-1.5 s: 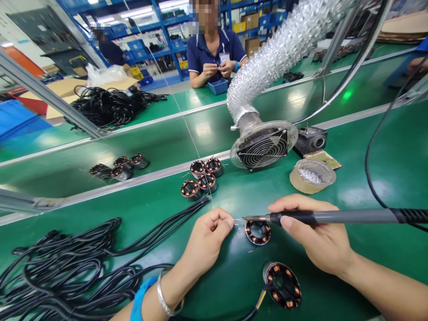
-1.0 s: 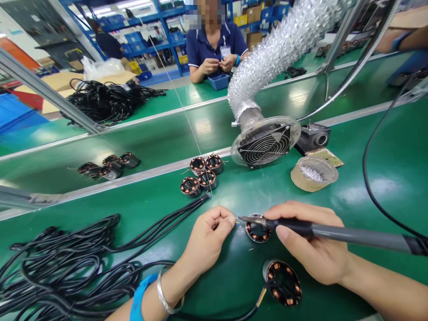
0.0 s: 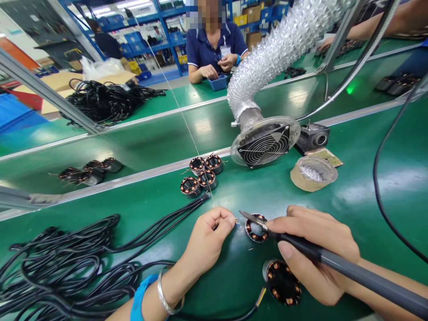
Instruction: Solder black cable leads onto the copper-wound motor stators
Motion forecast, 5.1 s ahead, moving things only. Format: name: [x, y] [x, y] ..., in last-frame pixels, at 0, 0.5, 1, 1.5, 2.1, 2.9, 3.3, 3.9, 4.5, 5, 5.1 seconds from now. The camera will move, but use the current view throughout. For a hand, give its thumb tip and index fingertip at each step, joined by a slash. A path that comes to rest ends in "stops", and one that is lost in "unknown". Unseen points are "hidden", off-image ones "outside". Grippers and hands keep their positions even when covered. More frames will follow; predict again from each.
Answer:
grey soldering iron: [324, 256] [275, 243] [280, 242] [277, 243] [333, 228] [334, 264] [342, 263] [306, 255] [280, 264] [292, 263] [284, 260]
black power cable: [234, 220] [233, 224] [234, 226] [236, 225] [237, 226] [237, 227] [237, 226] [238, 227] stops
left hand: [234, 217]/[232, 227] [240, 219]/[234, 233] [240, 218]/[228, 233] [239, 218]/[231, 235] [235, 222]/[231, 237] [236, 222]/[232, 238] [237, 222]/[232, 237] [237, 221]/[233, 240] [241, 228]/[236, 246] [246, 227]/[236, 244] [245, 228]/[234, 245]
right hand: [287, 240]/[268, 231] [249, 222]/[234, 224] [253, 227]/[240, 223] [255, 224]/[241, 224] [294, 224]/[285, 217] [293, 252]/[276, 242] [301, 252]/[284, 242] [266, 231]/[255, 228] [258, 239]/[243, 239] [261, 248]/[254, 241] [262, 241]/[252, 239]

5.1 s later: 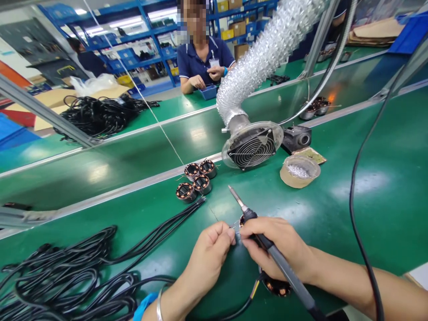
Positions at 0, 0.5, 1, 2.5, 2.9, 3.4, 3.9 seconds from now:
grey soldering iron: [273, 251] [285, 248] [319, 226] [341, 261] [351, 224] [268, 240] [272, 245]
black power cable: [233, 229] [231, 228] [224, 234] [226, 235] [224, 236] [228, 227] [230, 228]
left hand: [238, 226]/[229, 244] [237, 226]/[229, 243] [234, 227]/[228, 244] [235, 230]/[230, 247] [234, 229]/[230, 247] [232, 227]/[235, 237] [238, 228]/[233, 236]
right hand: [253, 237]/[243, 235] [261, 233]/[248, 226] [282, 225]/[274, 223] [305, 251]/[288, 236] [324, 205]/[321, 188] [254, 229]/[243, 226] [254, 231]/[241, 234]

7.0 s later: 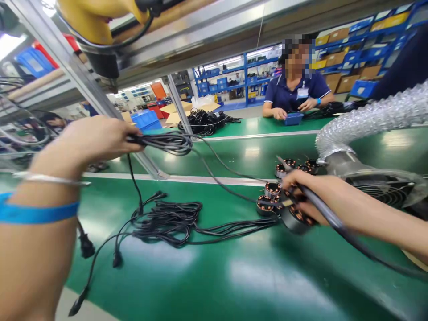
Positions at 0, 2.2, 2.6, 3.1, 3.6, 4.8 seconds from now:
grey soldering iron: [316, 200] outside outside outside outside outside
black power cable: [160, 143] [217, 146] stops
copper-wound stator: hidden [254, 179] [309, 226] [307, 220] stops
copper-wound stator: hidden [255, 164] [313, 210] [307, 203] stops
copper-wound stator: hidden hidden hidden [253, 163] [288, 195] [339, 246]
copper-wound stator: hidden hidden hidden [245, 168] [272, 214] [346, 298]
left hand: [150, 124]/[138, 129] [247, 173]/[248, 172] [300, 217]/[301, 215] [253, 167]/[252, 163] [265, 201]/[270, 202] [330, 284]/[324, 281]
right hand: [290, 191]/[276, 180] outside/[427, 254] outside outside outside outside/[367, 292]

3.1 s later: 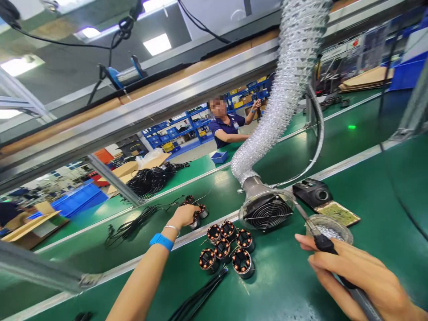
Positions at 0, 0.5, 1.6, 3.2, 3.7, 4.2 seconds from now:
grey soldering iron: [341, 270] [360, 290] outside hidden hidden outside
copper-wound stator: [200, 211] [214, 248] [267, 277] stops
copper-wound stator: [194, 220] [206, 279] outside hidden hidden outside
left hand: [201, 216]/[201, 211] [195, 268]/[204, 264] outside unknown
right hand: [321, 261]/[310, 263] [328, 263]/[317, 269] outside unknown

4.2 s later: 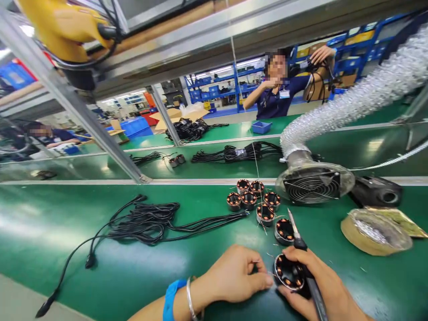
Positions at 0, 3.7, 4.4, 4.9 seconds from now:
grey soldering iron: [309, 272] hidden hidden [372, 267]
tied bundle of black cables: [237, 153] [91, 153] [99, 175] [104, 190]
left hand: [275, 284]/[265, 282] [148, 159]/[142, 160] unknown

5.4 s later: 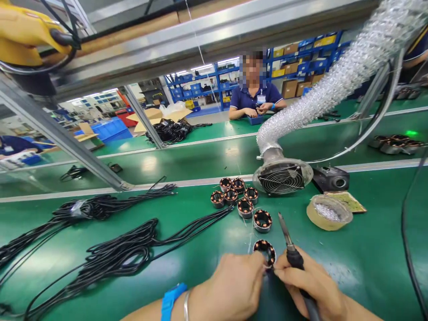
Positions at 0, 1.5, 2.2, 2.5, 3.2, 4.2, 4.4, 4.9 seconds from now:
grey soldering iron: [301, 276] [294, 261] [288, 256] [292, 261] [311, 267] [341, 271] [339, 270] [329, 296]
copper-wound stator: [264, 254] [282, 253] [274, 265] [277, 265] [280, 261] stops
black power cable: hidden [159, 274] [159, 270] [161, 267] [170, 264] stops
left hand: [260, 267]/[264, 269] [260, 238]/[262, 255] [260, 244]/[256, 255] [258, 242]/[252, 255] [258, 244]/[252, 255] stops
right hand: [289, 274]/[277, 277] [271, 246]/[268, 243] [267, 241]/[262, 236] [270, 241]/[259, 238] [287, 248]/[273, 233] [306, 256]/[297, 251] [303, 256]/[295, 251] [298, 273]/[283, 264]

